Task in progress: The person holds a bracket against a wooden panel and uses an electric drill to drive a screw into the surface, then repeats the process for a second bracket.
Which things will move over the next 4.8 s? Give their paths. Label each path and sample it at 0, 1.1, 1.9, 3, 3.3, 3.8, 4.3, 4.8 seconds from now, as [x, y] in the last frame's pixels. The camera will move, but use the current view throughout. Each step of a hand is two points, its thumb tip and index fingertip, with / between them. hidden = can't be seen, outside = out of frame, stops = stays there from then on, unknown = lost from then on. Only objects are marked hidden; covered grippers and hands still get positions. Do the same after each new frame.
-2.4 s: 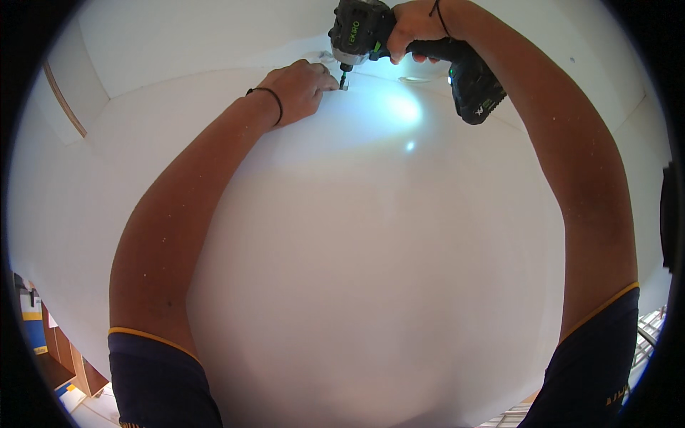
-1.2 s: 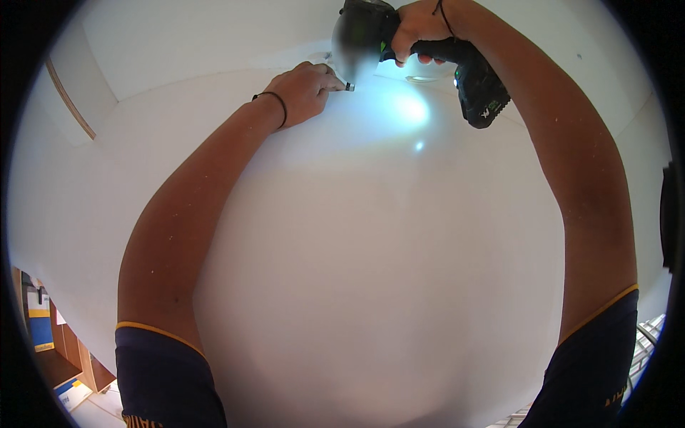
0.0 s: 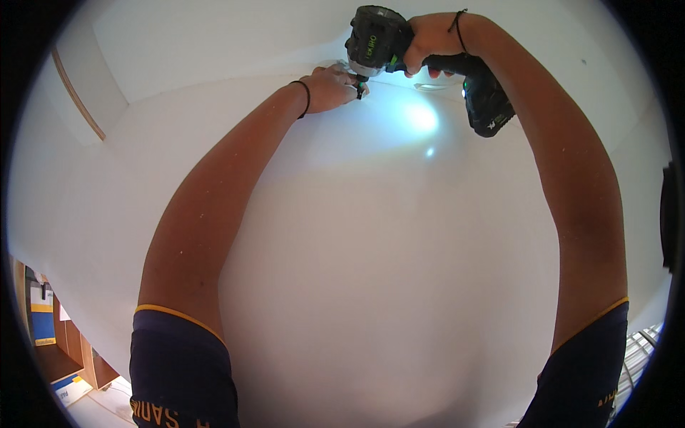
left hand: [348, 101]/[356, 94] [365, 98]/[357, 91] [364, 97]/[353, 89] [359, 92]/[354, 88] [362, 96]/[355, 91] [368, 99]/[354, 87] stops

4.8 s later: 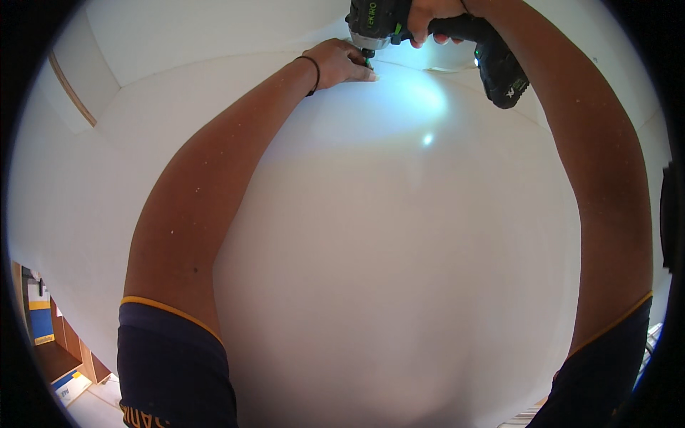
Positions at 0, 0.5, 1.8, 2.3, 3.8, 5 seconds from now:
black and green cordless drill: [435, 27] [447, 29] [532, 43] [529, 38] [439, 30] [440, 33]
left hand: [377, 81]/[360, 72] [362, 76]/[362, 74] [372, 83]/[369, 75] [360, 63]/[362, 62] [362, 58]/[364, 56] [378, 76]/[373, 62]
right hand: [423, 42]/[426, 38] [431, 42]/[427, 36] [519, 36]/[506, 16] [515, 41]/[504, 19] [421, 42]/[423, 35] [427, 47]/[427, 39]

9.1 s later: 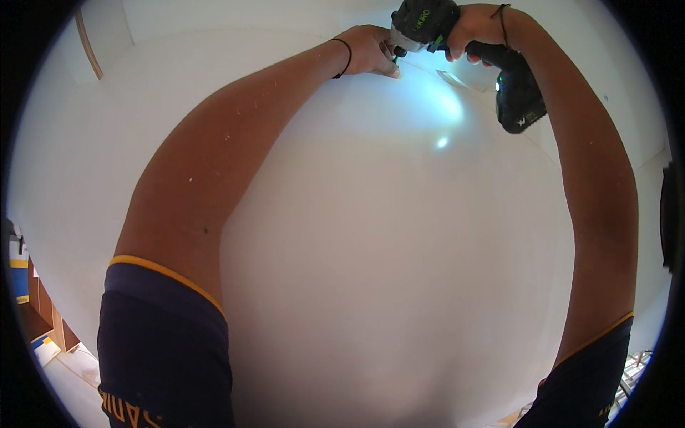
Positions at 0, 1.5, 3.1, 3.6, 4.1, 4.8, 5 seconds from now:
black and green cordless drill: [471, 50] [527, 79] [533, 38] [526, 68] [518, 59] [516, 58] [499, 48]
small dark screw: hidden outside hidden [574, 17] [565, 17] [559, 8] outside
left hand: [398, 77]/[390, 53] [340, 49]/[324, 41] unknown
right hand: [456, 59]/[454, 51] [511, 78]/[517, 52] [499, 2]/outside [486, 68]/[510, 51] [500, 76]/[503, 74] [508, 72]/[517, 69] [501, 74]/[509, 78]

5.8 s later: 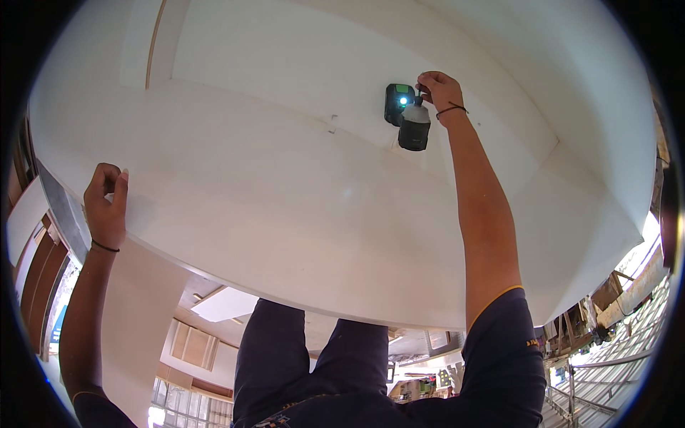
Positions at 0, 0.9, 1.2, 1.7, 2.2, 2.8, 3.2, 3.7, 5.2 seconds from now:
small metal angle bracket: hidden hidden hidden hidden hidden [127, 181] [187, 191] [300, 227] [301, 232]
right hand: [420, 77]/[419, 77] [417, 81]/[417, 85] [419, 79]/[419, 80] [421, 82]/[419, 83] [419, 78]/[416, 82] [442, 95]/[449, 96] [413, 177]/[414, 167] [312, 235]/[308, 216] [318, 241]/[309, 223]

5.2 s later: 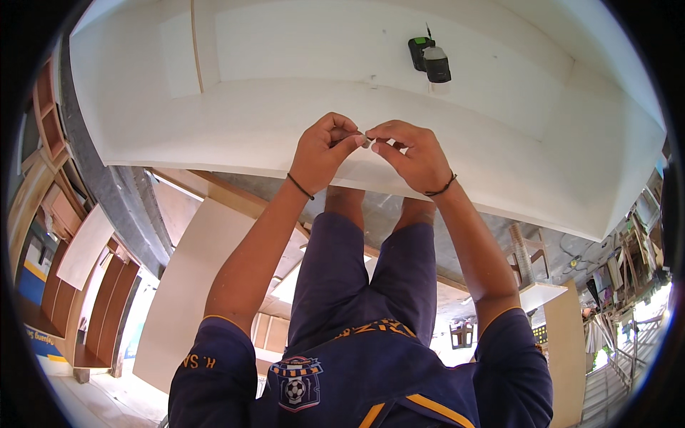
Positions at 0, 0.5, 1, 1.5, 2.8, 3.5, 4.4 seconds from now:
small metal angle bracket: [365, 142] [372, 137] [368, 143] [374, 155] [370, 164] stops
left hand: [361, 135]/[354, 132] [365, 147]/[368, 135] [367, 136]/[368, 138] [374, 155]/[373, 152] [357, 196]/[361, 164] [352, 192]/[360, 164] [351, 192]/[357, 167]
right hand: [379, 146]/[369, 134] [380, 140]/[379, 134] [373, 140]/[373, 138] [383, 151]/[381, 145] [378, 156]/[379, 156] [382, 155]/[375, 151] [376, 161]/[377, 157]

